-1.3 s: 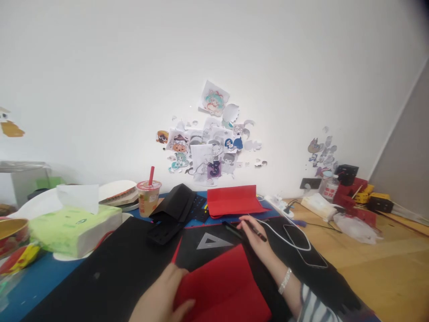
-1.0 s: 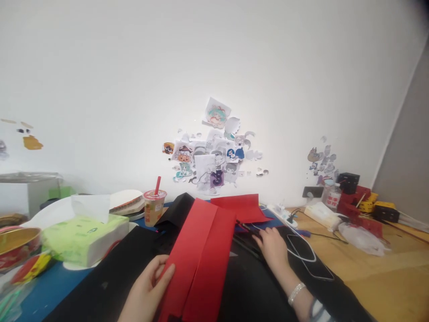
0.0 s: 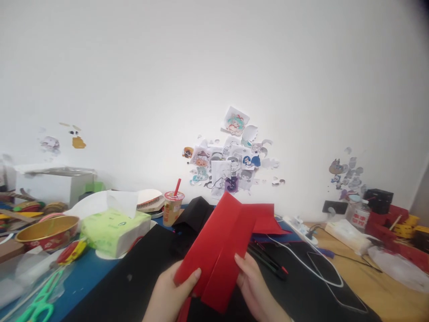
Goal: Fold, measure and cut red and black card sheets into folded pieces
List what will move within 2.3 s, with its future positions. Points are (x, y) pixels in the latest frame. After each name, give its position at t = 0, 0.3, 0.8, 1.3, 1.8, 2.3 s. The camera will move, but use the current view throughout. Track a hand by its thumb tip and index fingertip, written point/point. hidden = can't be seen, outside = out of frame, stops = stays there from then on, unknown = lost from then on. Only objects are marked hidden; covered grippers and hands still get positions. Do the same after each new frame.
folded red card sheet: (217, 252) (218, 266) (218, 260) (216, 264) (216, 263) (218, 280)
left hand: (203, 266)/(201, 269) (197, 268)/(192, 273) (189, 251)/(190, 244) (188, 256)/(182, 248) (189, 254)/(189, 253) (193, 255)/(193, 258)
right hand: (239, 251)/(231, 240) (261, 239)/(259, 233) (259, 242)/(258, 250) (260, 243)/(259, 258) (255, 243)/(255, 257) (250, 247)/(247, 256)

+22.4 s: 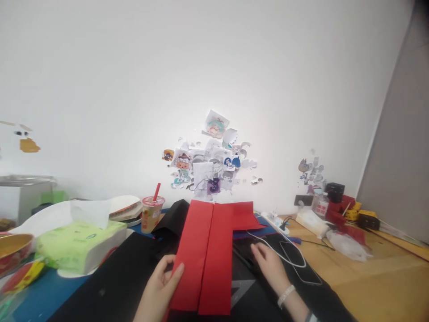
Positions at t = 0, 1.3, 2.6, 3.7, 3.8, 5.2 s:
left hand: (185, 263)/(181, 264) (189, 265)/(193, 262) (184, 263)/(187, 258) (188, 262)/(192, 252) (188, 261)/(192, 252) (200, 274)/(204, 275)
right hand: (249, 245)/(250, 257) (230, 254)/(221, 251) (226, 264)/(217, 253) (243, 246)/(236, 254) (238, 246)/(235, 255) (234, 248)/(227, 241)

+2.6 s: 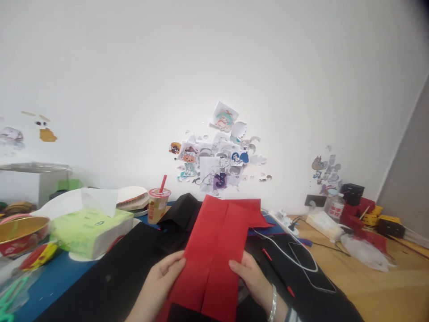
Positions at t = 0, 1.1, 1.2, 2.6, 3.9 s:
folded red card sheet: (213, 258) (212, 247) (212, 247) (209, 247) outside
left hand: (186, 256)/(190, 251) (191, 256)/(196, 245) (191, 255)/(195, 246) (203, 270)/(208, 271) unknown
right hand: (230, 262)/(221, 248) (249, 243)/(241, 251) (244, 244)/(241, 252) (240, 245)/(233, 237) outside

